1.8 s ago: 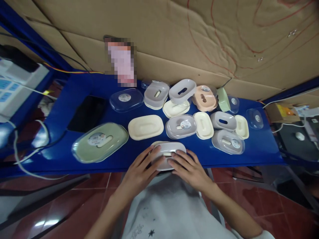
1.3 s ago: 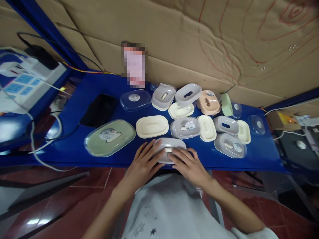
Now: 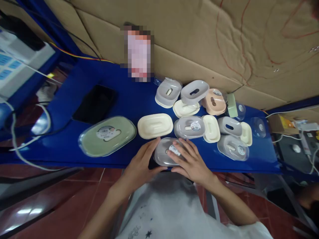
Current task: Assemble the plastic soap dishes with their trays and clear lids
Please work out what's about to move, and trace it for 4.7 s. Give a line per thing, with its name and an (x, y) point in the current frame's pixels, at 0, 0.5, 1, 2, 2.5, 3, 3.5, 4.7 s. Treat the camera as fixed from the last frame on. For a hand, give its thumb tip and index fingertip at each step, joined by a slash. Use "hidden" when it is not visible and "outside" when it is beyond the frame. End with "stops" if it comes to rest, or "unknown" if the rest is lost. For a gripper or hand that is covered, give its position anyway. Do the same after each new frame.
grey soap dish with cream tray: (169, 153) (171, 155) (164, 162) (158, 127) (158, 125) stops
clear lid with sticker: (170, 151) (171, 153) (164, 160) (158, 125) stops
cream tray: (155, 125) (155, 125) (155, 125) (155, 125) (184, 150) (183, 151) hidden hidden
grey slotted soap dish: (230, 127) (230, 127) (230, 127) (230, 127) (240, 128) (241, 128) (183, 150) (181, 152)
clear lid with sticker: (160, 83) (160, 83) (160, 83) (160, 83) (160, 83) (160, 83) (160, 83) (186, 136)
left hand: (164, 164)/(160, 139) (163, 164)/(163, 142) (157, 171)/(156, 150) (157, 141)/(146, 121) (182, 161)/(188, 159) (175, 162)/(181, 153) (173, 160)/(179, 151) (172, 161)/(172, 148)
right hand: (171, 169)/(166, 154) (170, 168)/(162, 158) (177, 168)/(168, 150) (218, 140)/(223, 131) (241, 133)/(238, 125) (250, 138)/(249, 128) (182, 163)/(174, 154) (183, 154)/(184, 128)

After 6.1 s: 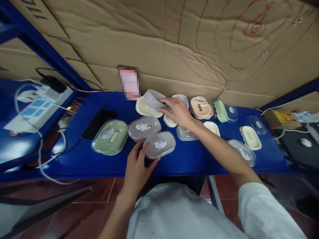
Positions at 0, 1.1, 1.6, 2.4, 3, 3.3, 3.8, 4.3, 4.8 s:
grey slotted soap dish: (159, 145) (155, 136) stops
clear lid with sticker: (159, 143) (155, 134) stops
grey slotted soap dish: (155, 100) (177, 153) (176, 154) (177, 155) (176, 159) (178, 159) (174, 161) (172, 157) (178, 157)
clear lid with sticker: hidden hidden hidden (198, 153) (178, 155) (181, 150) (203, 139) stops
cream tray: (212, 129) (212, 129) (212, 129) (212, 129) (212, 129) (212, 129) (214, 129) (207, 136) (178, 164)
grey slotted soap dish: (180, 100) (180, 100) (171, 103) (174, 105) stops
left hand: (157, 156)/(149, 142) (168, 167)/(171, 163) (173, 164)/(168, 163) (170, 166)/(172, 159) (171, 171)/(171, 151) (171, 171)/(169, 150) (166, 171)/(168, 161) (164, 168)/(165, 158) (172, 168)/(173, 159)
right hand: (158, 108)/(156, 101) (173, 115)/(185, 106) (171, 118)/(181, 103) (205, 172)/(209, 159) (184, 177)/(178, 164) (192, 172)/(186, 160) (207, 139)/(209, 135) (207, 148)/(207, 148) (196, 170)/(196, 157)

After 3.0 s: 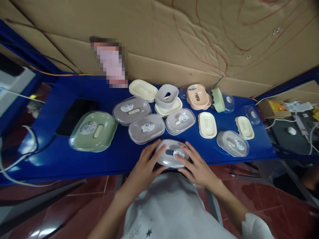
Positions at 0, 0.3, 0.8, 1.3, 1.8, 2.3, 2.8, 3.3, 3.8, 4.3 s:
grey slotted soap dish: (171, 153) (173, 153) (169, 155) (166, 154) (173, 151) (168, 152) (175, 152) (176, 151) (177, 149) (179, 150)
clear lid with sticker: (173, 153) (178, 148) (202, 135) (202, 135) (202, 135) (202, 135) (181, 149) (178, 150) (177, 149) (179, 151)
cream tray: (207, 125) (207, 125) (211, 121) (205, 128) (173, 159) hidden hidden hidden hidden hidden
left hand: (166, 165)/(165, 146) (165, 165)/(163, 145) (160, 166)/(163, 157) (158, 165)/(159, 156) (167, 163)/(168, 154) (162, 165)/(165, 155) (171, 164)/(164, 143) (171, 163)/(168, 144) stops
right hand: (180, 170)/(173, 158) (188, 166)/(182, 155) (203, 132)/(205, 127) (203, 141)/(203, 141) (191, 163)/(192, 151) (180, 167)/(171, 161) (185, 161)/(185, 143) (180, 163)/(178, 149) (182, 161)/(183, 146) (146, 110)/(133, 105)

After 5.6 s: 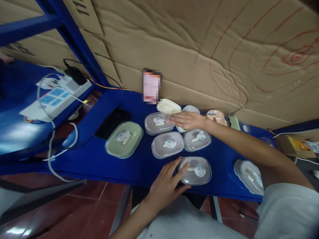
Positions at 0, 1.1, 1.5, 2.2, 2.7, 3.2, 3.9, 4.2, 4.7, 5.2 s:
grey slotted soap dish: (194, 171) (194, 171) (194, 171) (189, 170) (175, 162) (176, 154) stops
clear lid with sticker: (195, 171) (195, 171) (195, 171) (190, 170) (176, 161) (177, 153) stops
cream tray: (169, 107) (169, 107) (169, 107) (167, 105) (190, 110) (195, 133) (197, 172) (194, 174) (195, 174) hidden
grey slotted soap dish: (191, 110) (191, 110) (191, 110) (191, 110) (191, 110) (191, 110) (190, 113) (213, 132) (220, 157) (198, 173)
left hand: (188, 185)/(189, 163) (188, 187)/(189, 163) (188, 186)/(189, 162) (182, 182)/(183, 163) (169, 173)/(166, 158) (173, 172)/(183, 162) (191, 188)/(193, 182) (187, 186)/(190, 180) (186, 184)/(188, 183) (186, 186)/(194, 176)
right hand: (178, 122)/(165, 122) (173, 127)/(164, 116) (171, 129)/(162, 118) (170, 112)/(167, 108) (196, 127)/(193, 123) (206, 147)/(201, 144) (189, 129)/(189, 122) (220, 130)/(217, 131) (225, 169)/(227, 157) (198, 189)/(191, 180)

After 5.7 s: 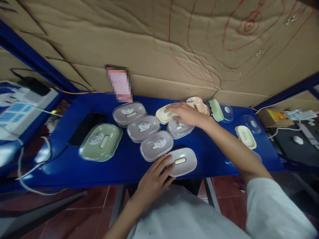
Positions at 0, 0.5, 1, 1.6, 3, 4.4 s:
grey slotted soap dish: (180, 161) (179, 161) (179, 161) (180, 158) (174, 164) (178, 161)
clear lid with sticker: (188, 101) (187, 105) (190, 151) (181, 157) (174, 162) (178, 159)
left hand: (172, 175)/(176, 166) (173, 175)/(175, 165) (171, 173)/(172, 160) (139, 133)/(133, 113) (167, 181)/(165, 166) (173, 174)/(173, 159)
right hand: (175, 118)/(164, 115) (186, 113)/(181, 99) (195, 159)/(183, 150) (182, 171)/(174, 161) (180, 176)/(168, 174) (184, 172)/(176, 164)

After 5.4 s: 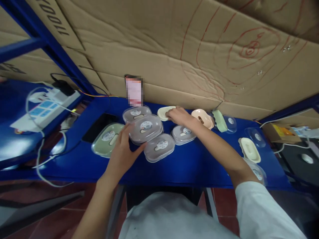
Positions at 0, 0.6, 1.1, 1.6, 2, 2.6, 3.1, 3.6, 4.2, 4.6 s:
cream tray: (167, 113) (188, 167) (183, 168) hidden hidden hidden hidden hidden hidden hidden
peach slotted soap dish: (202, 119) (202, 119) (208, 140) (184, 167) (183, 164) (183, 163) (182, 163) (182, 163) (182, 165) (182, 169)
green slotted soap dish: (220, 120) (220, 120) (220, 120) (220, 120) (220, 120) (220, 120) (220, 120) (211, 136) (208, 148) (208, 148)
clear lid with sticker: (231, 124) (231, 124) (231, 124) (231, 124) (231, 124) (231, 124) (231, 124) (231, 124) (232, 122) (182, 167)
left hand: (145, 139)/(135, 122) (181, 182)/(184, 176) (172, 179)/(177, 168) (175, 180)/(179, 172) (174, 176)/(177, 169) (173, 176)/(178, 168) (175, 176)/(181, 169) (175, 175)/(180, 167) (174, 177)/(179, 170) (175, 178)/(174, 159)
right hand: (162, 112)/(172, 116) (205, 164)/(198, 155) (215, 159)/(211, 150) (194, 180)/(185, 173) (193, 177)/(185, 170) (193, 176)/(185, 168) (217, 132)/(222, 121) (216, 148)/(213, 140) (224, 123)/(234, 119) (188, 187)/(180, 174)

